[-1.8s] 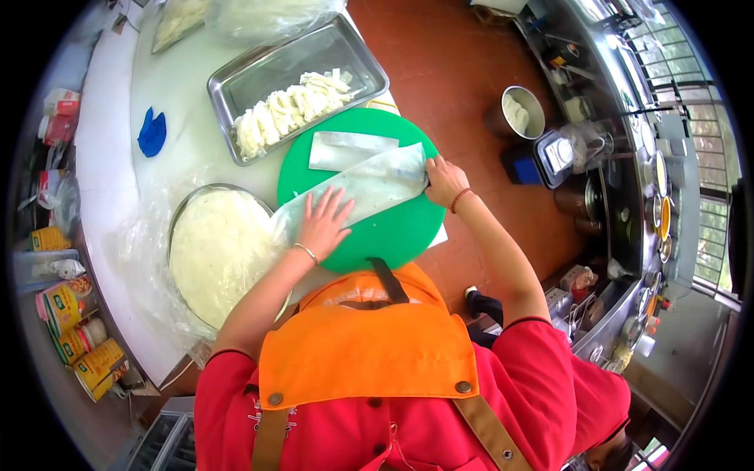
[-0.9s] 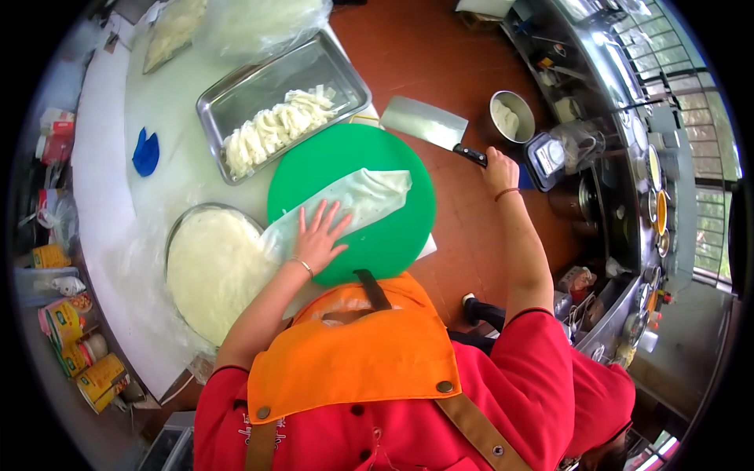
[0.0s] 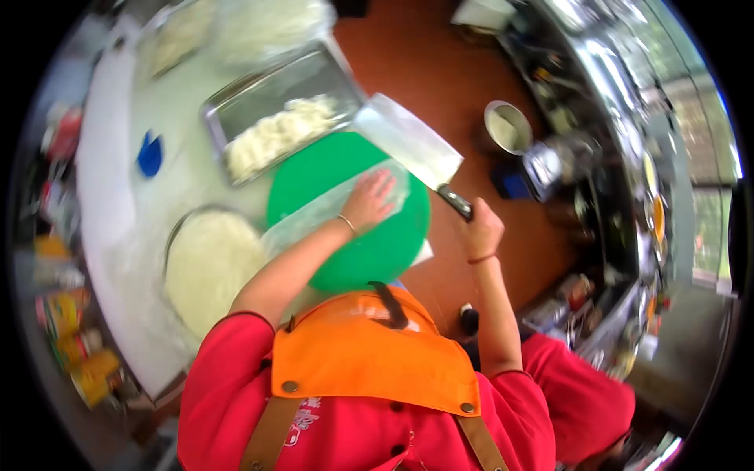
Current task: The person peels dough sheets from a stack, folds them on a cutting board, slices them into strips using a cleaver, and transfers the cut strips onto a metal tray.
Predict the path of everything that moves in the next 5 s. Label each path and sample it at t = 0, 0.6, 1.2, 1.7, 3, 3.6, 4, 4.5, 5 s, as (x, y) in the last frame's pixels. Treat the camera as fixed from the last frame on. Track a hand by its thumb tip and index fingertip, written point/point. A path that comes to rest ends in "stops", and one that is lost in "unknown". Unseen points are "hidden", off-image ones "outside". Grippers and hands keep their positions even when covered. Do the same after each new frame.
steel cleaver with black handle: (418, 151) (316, 166) stops
thin translucent dough sheet: (213, 268) (213, 268) (233, 271) (225, 278) (237, 305) (227, 320) (236, 325) (345, 226) (336, 223)
left hand: (388, 206)/(390, 180) (206, 263)/(200, 256) (191, 227)/(186, 225) (183, 232)/(182, 233) (215, 343)/(208, 334) (196, 328)/(192, 326) (177, 346)/(180, 340) (286, 277)/(284, 272) (291, 241)/(287, 239)
right hand: (470, 210)/(470, 210) (373, 160)/(373, 151) (377, 189)/(377, 181) (329, 226)/(327, 219) (243, 272)/(229, 260) (240, 324)/(246, 312) (263, 325)/(265, 320) (426, 197)/(424, 196) (353, 198)/(350, 175)

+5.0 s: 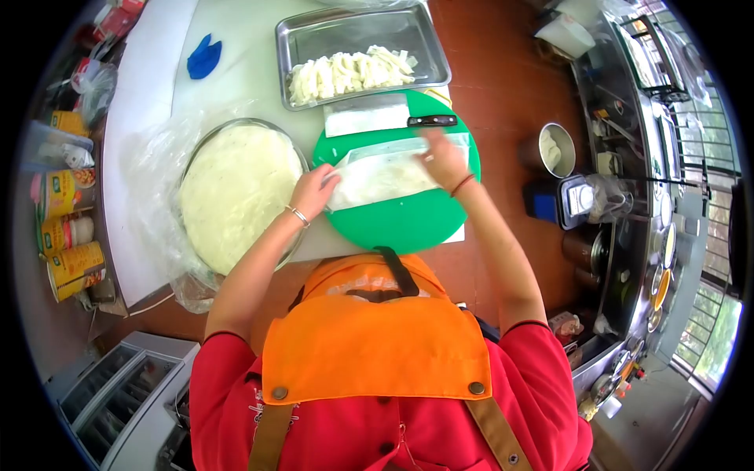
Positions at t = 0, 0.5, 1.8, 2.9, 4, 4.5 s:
steel cleaver with black handle: (382, 115) (382, 115) (408, 146) (462, 177) (432, 179) (425, 179)
thin translucent dough sheet: (386, 177) (390, 173) (367, 183) stops
left hand: (339, 178)/(334, 175) (336, 209)/(332, 198) (380, 135)/(399, 124) (457, 146)/(462, 133) (426, 155)/(431, 138) (417, 153)/(420, 137)
right hand: (415, 157)/(419, 134) (365, 195)/(365, 189) (444, 178)/(447, 175) (470, 216)/(477, 224) (435, 219)/(447, 225) (428, 217)/(441, 223)

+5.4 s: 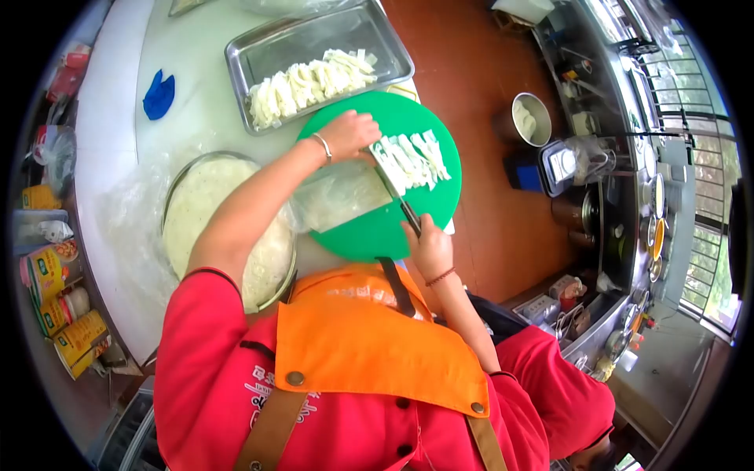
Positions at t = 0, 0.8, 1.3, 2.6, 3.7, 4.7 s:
steel cleaver with black handle: (389, 181) (374, 191) (360, 193) (337, 211) (470, 163) (401, 94)
bunch of cut dough strips: (411, 161) (411, 161) (411, 161) (411, 161) (378, 170) (370, 75)
left hand: (369, 158)/(368, 139) (354, 176)/(347, 155) (341, 171)/(332, 150) (316, 197)/(304, 172) (329, 187)/(322, 197) (378, 69)/(356, 75)
right hand: (402, 224)/(418, 226) (391, 238)/(408, 239) (378, 232)/(393, 233) (357, 252)/(372, 252) (481, 204)/(483, 218) (413, 128)/(420, 140)

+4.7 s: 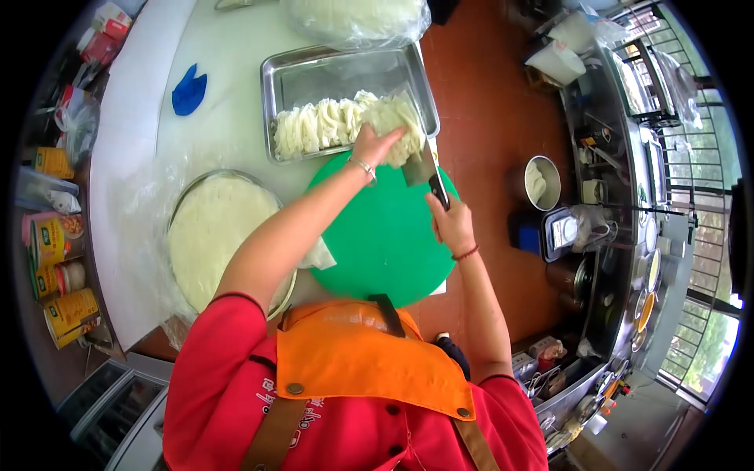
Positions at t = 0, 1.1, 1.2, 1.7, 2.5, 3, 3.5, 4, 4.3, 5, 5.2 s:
steel cleaver with black handle: (422, 160) (430, 230) (433, 238) (435, 253) (387, 234) (380, 222) (381, 226) (380, 228) (369, 215) (361, 226) (361, 223)
thin translucent dough sheet: (318, 254) (313, 259) (315, 263) (365, 267) (352, 230) stops
left hand: (405, 130)/(383, 128) (314, 239)/(312, 231) (319, 247)/(318, 241) (376, 266)/(380, 256) (335, 193)/(347, 173) (365, 201)/(373, 187) (349, 237)/(362, 227) (344, 238)/(358, 230) (342, 238)/(354, 232) (336, 242)/(347, 235) (334, 238)/(345, 232)
right hand: (427, 196)/(430, 207) (419, 271)/(420, 277) (420, 278)/(420, 283) (423, 291)/(422, 296) (391, 280)/(402, 282) (382, 256)/(396, 259) (390, 272)/(403, 274) (387, 274)/(401, 275) (377, 259)/(390, 261) stops

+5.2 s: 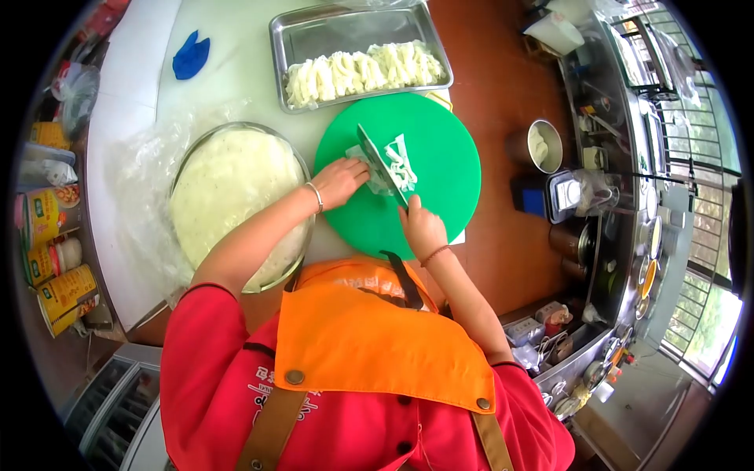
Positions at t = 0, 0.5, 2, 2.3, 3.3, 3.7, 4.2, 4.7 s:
steel cleaver with black handle: (382, 167) (399, 170) (356, 82) (403, 130) (405, 140) stops
thin translucent dough sheet: (371, 173) (364, 173) (307, 72) hidden hidden hidden hidden hidden
thin translucent dough sheet: (238, 205) (238, 205) (238, 205) (238, 205) (240, 210) (237, 232) (257, 252) (244, 218)
left hand: (354, 183)/(366, 176) (358, 177)/(363, 169) (311, 77)/(309, 64) (247, 126)/(243, 113) (214, 146)/(211, 145) (239, 219)/(236, 213) (220, 282)/(215, 272) (198, 262)/(193, 254)
right hand: (400, 207)/(414, 209) (410, 205)/(414, 214) (356, 113)/(368, 121) (425, 164)/(439, 162) (390, 183)/(394, 165) (241, 201)/(229, 193) (284, 239)/(268, 235) (279, 186)/(279, 178)

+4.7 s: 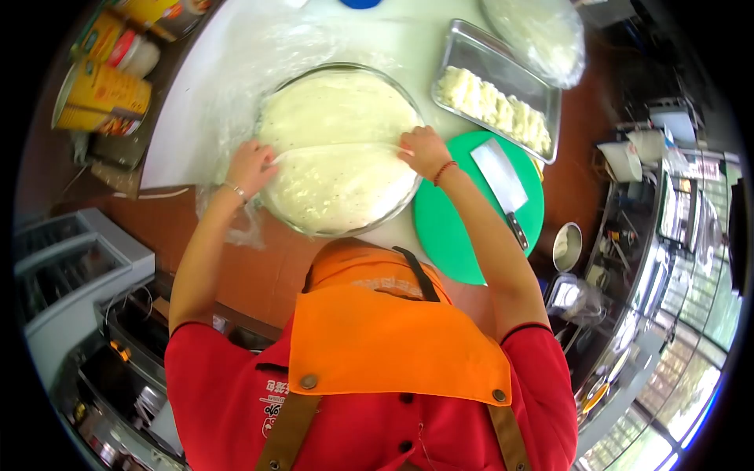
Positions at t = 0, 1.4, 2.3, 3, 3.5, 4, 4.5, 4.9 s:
steel cleaver with black handle: (502, 184) (502, 184) (512, 182) (531, 178) (503, 144) stops
thin translucent dough sheet: (339, 159) (487, 217) (484, 202) (476, 198) stops
thin translucent dough sheet: (339, 120) (339, 120) (339, 120) (339, 120) (339, 120) (346, 152) stops
left hand: (269, 169)/(268, 159) (447, 183)/(441, 180) (460, 228)/(483, 212) (490, 266)/(509, 256) (364, 83)/(364, 77) (357, 77)/(349, 74) (358, 78)/(350, 75) (377, 92)/(371, 87)
right hand: (401, 154)/(405, 147) (529, 245)/(529, 248) (540, 231)/(542, 230) (551, 231)/(555, 233) (521, 195)/(533, 191) (526, 210)/(531, 206) (511, 225)/(515, 221) (488, 200)/(492, 195)

